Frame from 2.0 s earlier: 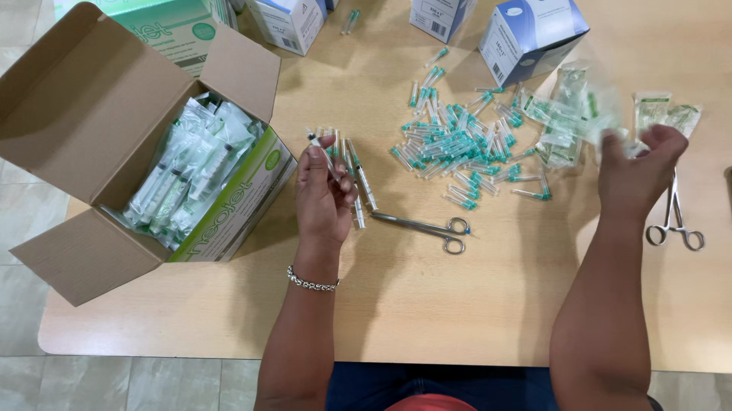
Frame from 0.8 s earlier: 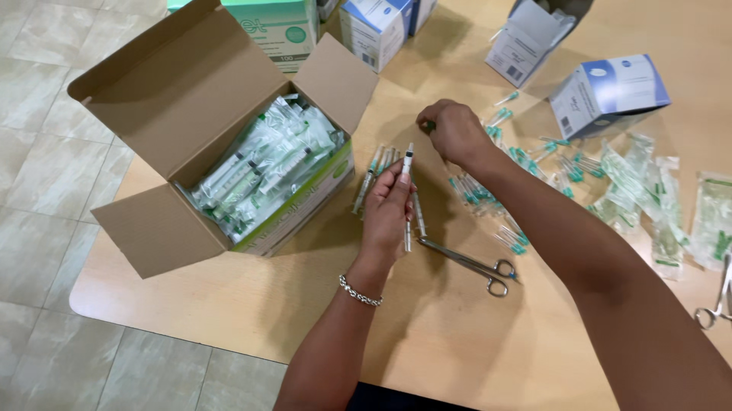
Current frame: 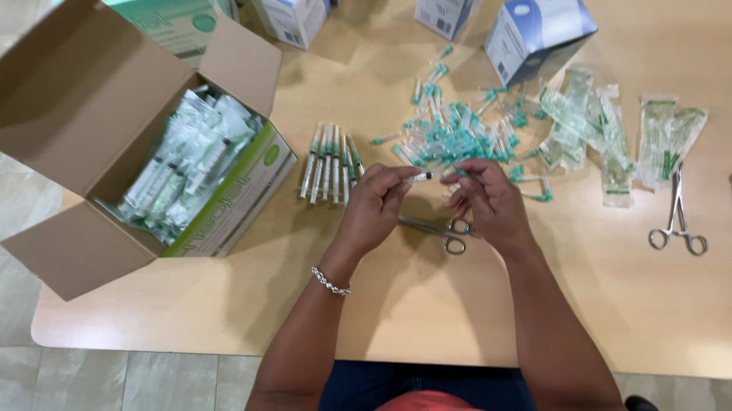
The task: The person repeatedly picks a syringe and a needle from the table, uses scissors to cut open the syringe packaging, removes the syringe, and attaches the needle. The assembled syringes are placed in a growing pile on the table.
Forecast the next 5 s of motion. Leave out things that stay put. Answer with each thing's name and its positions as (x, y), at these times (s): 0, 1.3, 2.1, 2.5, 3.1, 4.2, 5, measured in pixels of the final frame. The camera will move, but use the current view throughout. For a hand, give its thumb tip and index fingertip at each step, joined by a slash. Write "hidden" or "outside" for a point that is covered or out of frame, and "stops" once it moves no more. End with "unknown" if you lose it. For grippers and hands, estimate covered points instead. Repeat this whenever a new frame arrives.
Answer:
steel scissors: (435, 231) (435, 231) (435, 231) (435, 231) (435, 231) (421, 237) (444, 195)
clear plastic syringe: (409, 179) (310, 170) (298, 171) stops
capped needle with teal hub: (455, 175) (317, 134) (308, 135) stops
clear plastic syringe: hidden hidden hidden (147, 121) (419, 181) (356, 152) (377, 173)
clear and green syringe wrapper: hidden hidden hidden (150, 115) (431, 171) (366, 134) (393, 159)
left hand: (408, 184)/(418, 170) (317, 169)/(308, 156) (169, 164)/(177, 170) (155, 123)/(146, 102) (409, 202)/(410, 187) (358, 160)/(356, 150) (381, 178)/(378, 172)
right hand: (464, 179)/(459, 164) (480, 167)/(482, 156) (482, 171)/(481, 159) (471, 180)/(466, 172) (467, 183)/(473, 169) (451, 237)/(448, 232) (445, 241)/(445, 225)

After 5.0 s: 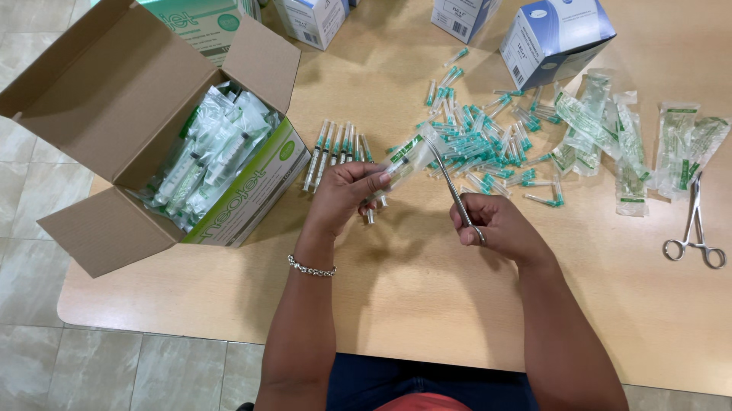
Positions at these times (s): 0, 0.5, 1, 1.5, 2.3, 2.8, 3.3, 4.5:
steel scissors: (454, 194) (453, 195) (438, 238) stops
clear plastic syringe: (389, 171) (389, 173) (366, 143) (425, 200) (442, 215) (441, 209) (483, 205) (455, 182)
clear and green syringe wrapper: (405, 158) (405, 159) (374, 124) (440, 199) (442, 216) (418, 194) (433, 189) (616, 162)
left hand: (392, 176)/(390, 170) (394, 179)/(390, 172) (371, 159)/(363, 138) (417, 206)/(414, 192) (432, 210)/(429, 203) (388, 168)/(386, 170) (403, 177)/(399, 177) (434, 205)/(427, 167)
right hand: (453, 240)/(455, 225) (448, 237)/(458, 233) (465, 258)/(458, 232) (453, 214)/(458, 176) (433, 220)/(432, 207) (433, 210)/(432, 221) (454, 208)/(457, 201) (467, 187)/(469, 190)

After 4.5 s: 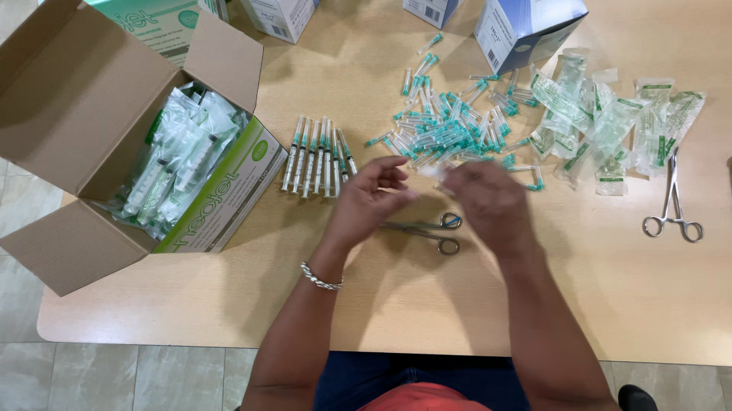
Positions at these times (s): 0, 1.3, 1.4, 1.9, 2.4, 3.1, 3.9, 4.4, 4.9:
clear plastic syringe: (435, 172) (402, 174) (406, 177) (413, 183) (412, 182) (411, 188) (291, 164) (285, 168) (285, 168)
capped needle with teal hub: hidden (474, 185) (488, 176) (461, 176) (458, 174) (447, 183) (295, 131) stops
left hand: (415, 197)/(405, 159) (394, 179)/(401, 169) (396, 181)/(403, 170) (403, 187)/(411, 177) (401, 186)/(409, 178) (412, 190)/(414, 178) (299, 157)/(299, 149) (151, 176)/(152, 163) (292, 165)/(300, 167)
right hand: (446, 177)/(449, 180) (474, 192)/(475, 184) (496, 173)/(499, 169) (485, 171)/(472, 167) (475, 172)/(469, 168) (455, 178)/(450, 180) (455, 174)/(451, 163) (463, 175)/(459, 170) (441, 190)/(435, 172)

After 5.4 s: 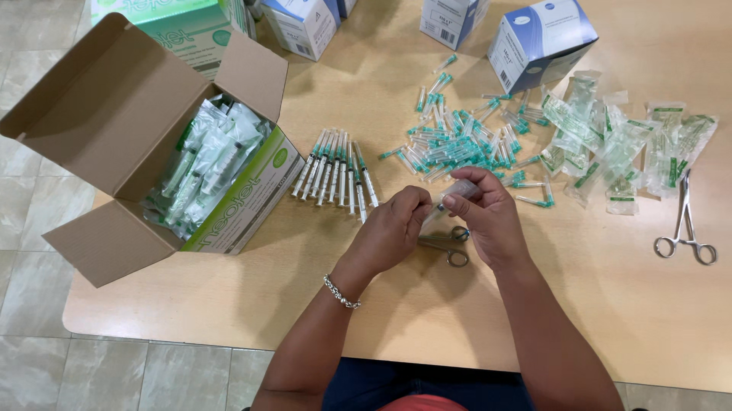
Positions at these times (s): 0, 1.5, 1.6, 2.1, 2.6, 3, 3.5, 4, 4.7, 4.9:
steel scissors: (440, 244) (415, 217) (428, 200) (428, 195) (428, 197) (425, 236) stops
clear plastic syringe: (435, 210) (348, 153) (354, 156) (373, 172) (373, 176) (350, 157) (396, 180) (423, 213) (432, 219) (432, 223)
clear and green syringe wrapper: (451, 198) (354, 138) (362, 142) (386, 158) (387, 163) (358, 141) (409, 159) (437, 206) (423, 214) (422, 219)
left hand: (428, 208)/(429, 205) (343, 159)/(344, 150) (353, 159)/(352, 152) (374, 173)/(374, 164) (378, 176)/(376, 167) (344, 169)/(349, 152) (392, 195)/(394, 173) (417, 229)/(404, 214) (424, 215)/(421, 215) (425, 222)/(423, 221)
right hand: (445, 198)/(457, 175) (435, 238)/(438, 221) (437, 237)/(442, 221) (432, 235)/(437, 231) (433, 236)/(442, 235) (454, 260)/(449, 230) (457, 259)/(450, 231) (450, 219)/(459, 212) (432, 221)/(426, 216) (435, 228)/(430, 222)

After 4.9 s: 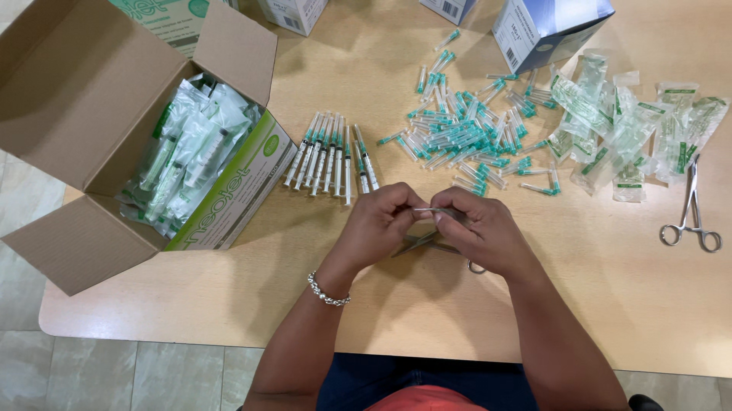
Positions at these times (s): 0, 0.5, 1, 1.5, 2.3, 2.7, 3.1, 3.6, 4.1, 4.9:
clear plastic syringe: (435, 212) (444, 211) (455, 215) (425, 196) (392, 175) (394, 180) (399, 184) (408, 187) (414, 191) (296, 156)
clear and green syringe wrapper: (428, 211) (423, 206) (475, 150) (549, 150) (607, 158) stops
capped needle with teal hub: hidden hidden hidden hidden (489, 172) (488, 163) (453, 185) (452, 185) (452, 189) (314, 125)
left hand: (427, 211)/(425, 210) (402, 190)/(399, 193) (452, 228)/(434, 184) (435, 206)/(442, 209) (406, 181)/(400, 173) (404, 182)/(392, 175) (408, 185)/(398, 178) (416, 188)/(405, 183) (420, 194)/(412, 189) (304, 147)/(305, 148)
right hand: (437, 217)/(431, 211) (437, 213)/(430, 208) (464, 173)/(475, 177) (548, 149)/(567, 153) (494, 177)/(498, 168) (496, 171)/(488, 161) (459, 182)/(454, 179) (458, 182)/(454, 183) (462, 182)/(449, 186) (468, 176)/(459, 170)

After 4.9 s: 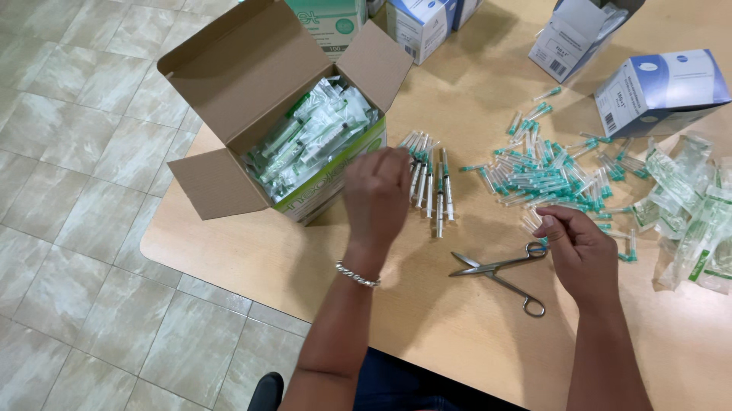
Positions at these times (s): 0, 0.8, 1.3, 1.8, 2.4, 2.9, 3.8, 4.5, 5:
steel scissors: (501, 272) (501, 272) (501, 272) (501, 272) (494, 290) (540, 230) (557, 214) (526, 216) (525, 221)
syringe in clear and green wrapper: hidden (310, 77) (436, 145) (514, 221) (478, 159) (470, 157) (474, 157) (480, 165) (482, 170)
left hand: (409, 154)/(409, 155) (290, 96)/(287, 97) (436, 139)/(440, 134) (483, 223)/(491, 217) (450, 167)/(456, 171) (445, 165)/(450, 165) (448, 168)/(455, 150) (446, 170)/(456, 159) (451, 175)/(460, 163)
right hand: (551, 219)/(541, 211) (554, 221)/(546, 213) (533, 234)/(530, 226) (554, 218)/(555, 214) (515, 287)/(508, 268) (523, 244)/(509, 238) (527, 239)/(518, 230) (518, 255)/(506, 254) (513, 260)/(510, 260)

